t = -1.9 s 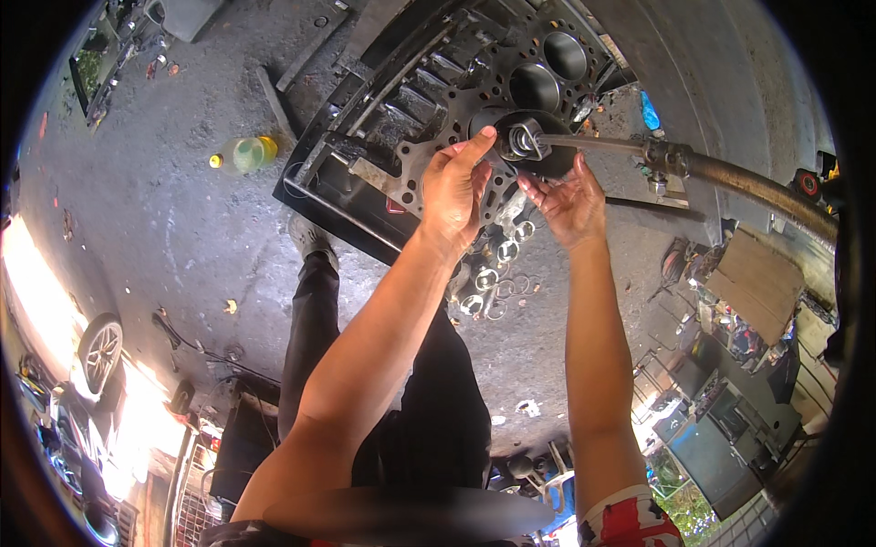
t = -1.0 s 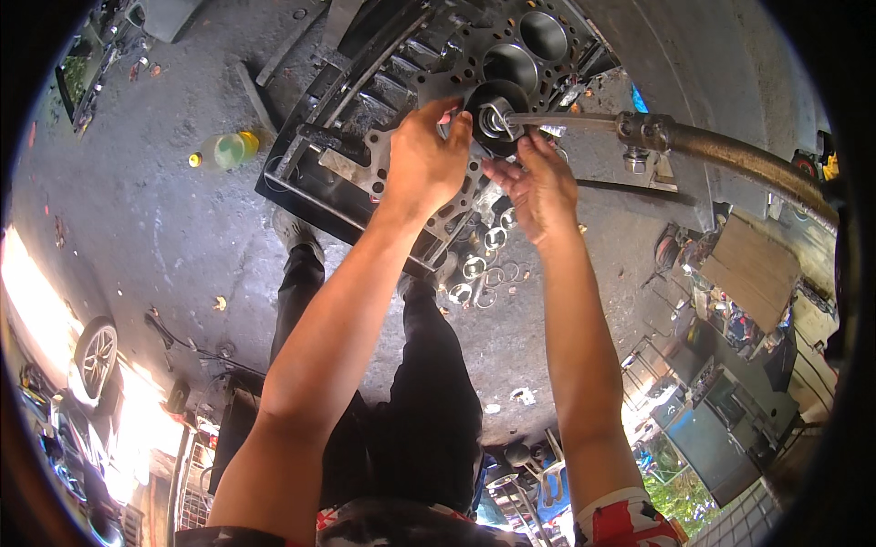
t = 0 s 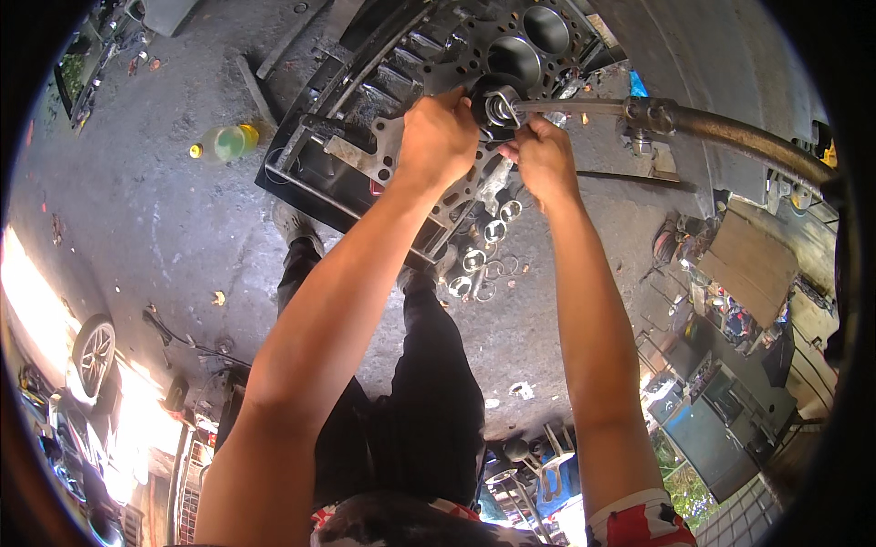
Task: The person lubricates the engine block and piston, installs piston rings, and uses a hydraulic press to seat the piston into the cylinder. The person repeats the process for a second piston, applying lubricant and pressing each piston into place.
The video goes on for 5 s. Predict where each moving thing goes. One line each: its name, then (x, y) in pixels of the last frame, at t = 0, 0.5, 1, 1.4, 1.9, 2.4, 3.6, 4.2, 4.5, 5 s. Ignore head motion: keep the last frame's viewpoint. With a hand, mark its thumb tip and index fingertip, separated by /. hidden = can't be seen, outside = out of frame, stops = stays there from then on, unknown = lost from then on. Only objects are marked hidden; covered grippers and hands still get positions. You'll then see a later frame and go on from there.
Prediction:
left hand: (465, 99)/(468, 93) (460, 101)/(464, 103) (463, 98)/(458, 89) (466, 97)/(457, 91) (450, 104)/(446, 101) (463, 94)/(452, 100) (445, 106)/(437, 102) (441, 110)/(438, 107) (453, 114)/(444, 103) (465, 143)/(460, 75)
right hand: (517, 124)/(507, 114) (512, 122)/(500, 111) (506, 122)/(499, 109) (509, 121)/(505, 113) (488, 107)/(524, 110) (497, 112)/(521, 92) (516, 121)/(515, 102) (516, 121)/(517, 103) (522, 115)/(522, 103) (503, 133)/(534, 90)

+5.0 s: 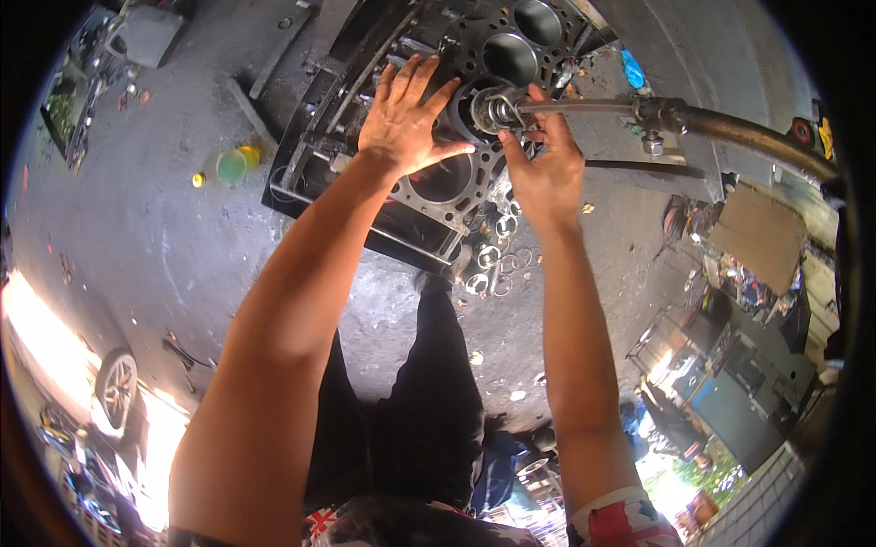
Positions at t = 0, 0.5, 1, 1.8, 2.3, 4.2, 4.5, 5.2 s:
plastic bottle of yellow lubricant: (230, 167) (230, 167) (230, 167) (230, 167) (230, 167) (225, 170) (213, 222) (408, 334)
left hand: (470, 146)/(457, 77) (469, 147)/(459, 79) (468, 145)/(459, 78) (468, 145)/(457, 79) (467, 143)/(457, 79) (232, 174)/(223, 168) (231, 248)/(219, 235) (412, 212)/(391, 188)
right hand: (508, 134)/(534, 87) (491, 120)/(521, 92) (486, 112)/(524, 90) (491, 116)/(522, 91) (499, 116)/(526, 89) unknown

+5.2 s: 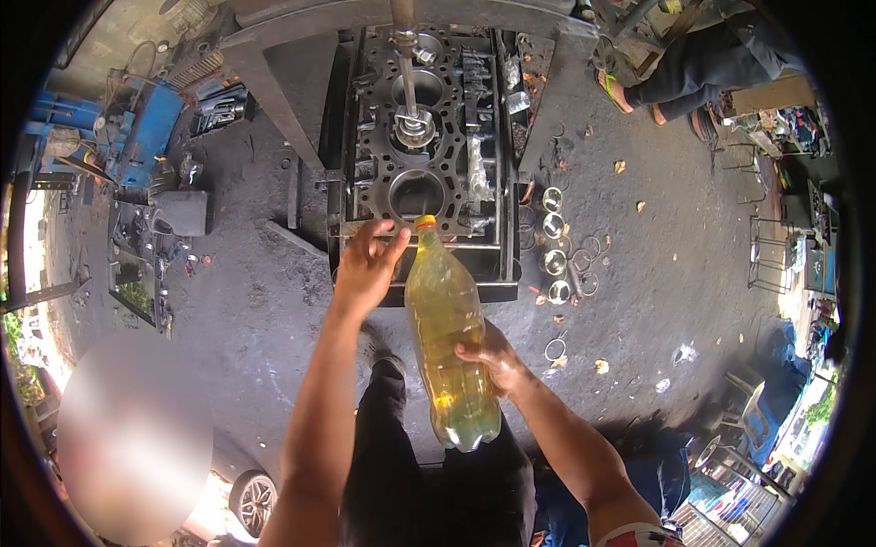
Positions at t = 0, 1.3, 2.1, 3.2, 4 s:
plastic bottle of yellow lubricant: (449, 335) (454, 330) (383, 317) (305, 294) outside
left hand: (405, 235)/(390, 230) (385, 308)/(380, 292) (340, 284)/(337, 257) (300, 308)/(283, 305) unknown
right hand: (453, 349)/(447, 322) (438, 333)/(442, 308) (360, 353)/(398, 295) (577, 353)/(595, 329) unknown

